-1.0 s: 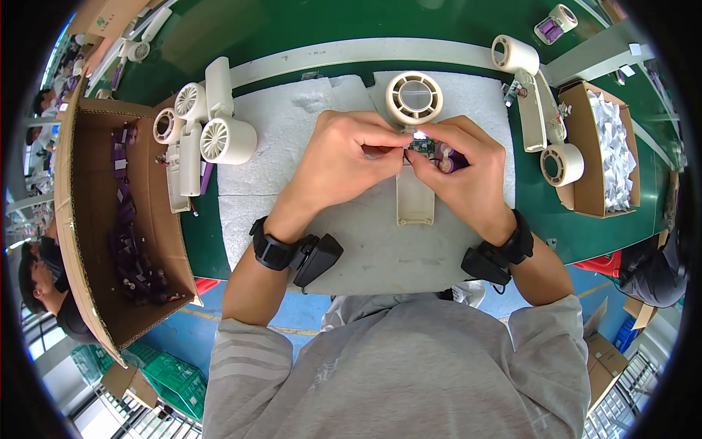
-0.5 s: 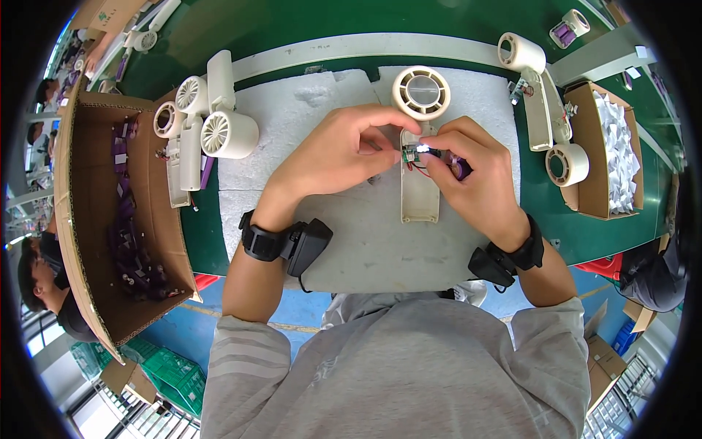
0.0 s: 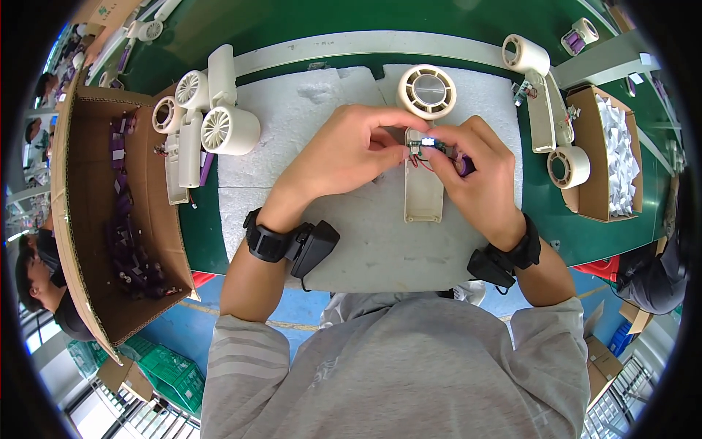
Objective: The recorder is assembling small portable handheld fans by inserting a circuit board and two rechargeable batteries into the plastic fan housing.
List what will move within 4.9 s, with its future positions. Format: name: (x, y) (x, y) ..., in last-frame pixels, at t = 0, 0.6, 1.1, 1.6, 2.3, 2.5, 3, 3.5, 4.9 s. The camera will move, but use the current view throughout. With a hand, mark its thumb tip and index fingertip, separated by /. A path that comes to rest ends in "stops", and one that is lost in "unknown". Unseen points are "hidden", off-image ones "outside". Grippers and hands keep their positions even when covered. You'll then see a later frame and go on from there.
cream fan housing with open handle: (424, 145) (425, 144) (409, 121) (404, 111) (406, 113) (409, 115) (414, 112) (420, 109) (402, 97)
small green circuit board: (422, 146) (424, 147) (411, 127) (403, 116) (407, 117) (410, 119) (413, 115) (417, 112) (405, 107)
purple two-cell battery pack: (463, 164) (464, 157) (460, 160) (456, 133) (449, 135) (449, 137) (452, 134) stops
left hand: (402, 153)/(424, 132) (400, 149)/(426, 139) (384, 131)/(415, 117) (390, 131)/(410, 109) (394, 131)/(417, 109) (398, 133)/(418, 111) (405, 128)/(425, 107) (406, 124)/(428, 106) (387, 119)/(412, 92)
right hand: (428, 152)/(431, 134) (430, 146)/(443, 138) (440, 172)/(435, 126) (466, 130)/(470, 113) (462, 145)/(464, 137) (464, 148)/(467, 139) (468, 144)/(467, 135) (525, 119)/(522, 106) outside

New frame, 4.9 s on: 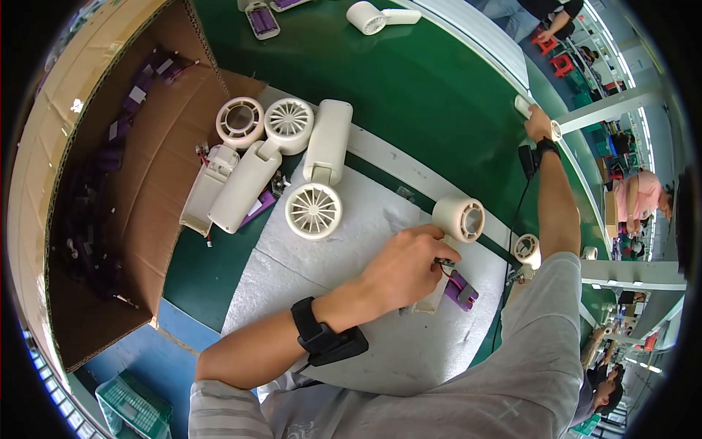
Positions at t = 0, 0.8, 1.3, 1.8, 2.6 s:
cream fan housing with open handle: (445, 252) (447, 247) (443, 250) (444, 258) (443, 266)
small green circuit board: (445, 263) (445, 249) (440, 250) (441, 262) (441, 271)
purple two-cell battery pack: (461, 291) (461, 291) (459, 283) (450, 317) (435, 325)
cream fan housing with open handle: (541, 120) (520, 249) (525, 288) stops
left hand: (428, 264)/(455, 254) (433, 254)/(457, 247) (431, 259)/(452, 247) (432, 273)/(451, 259) (437, 279)/(450, 266)
right hand: (528, 120)/(527, 108) (519, 290)/(522, 284) (463, 296)/(470, 274) (454, 320)/(455, 268) (427, 344)/(445, 303)

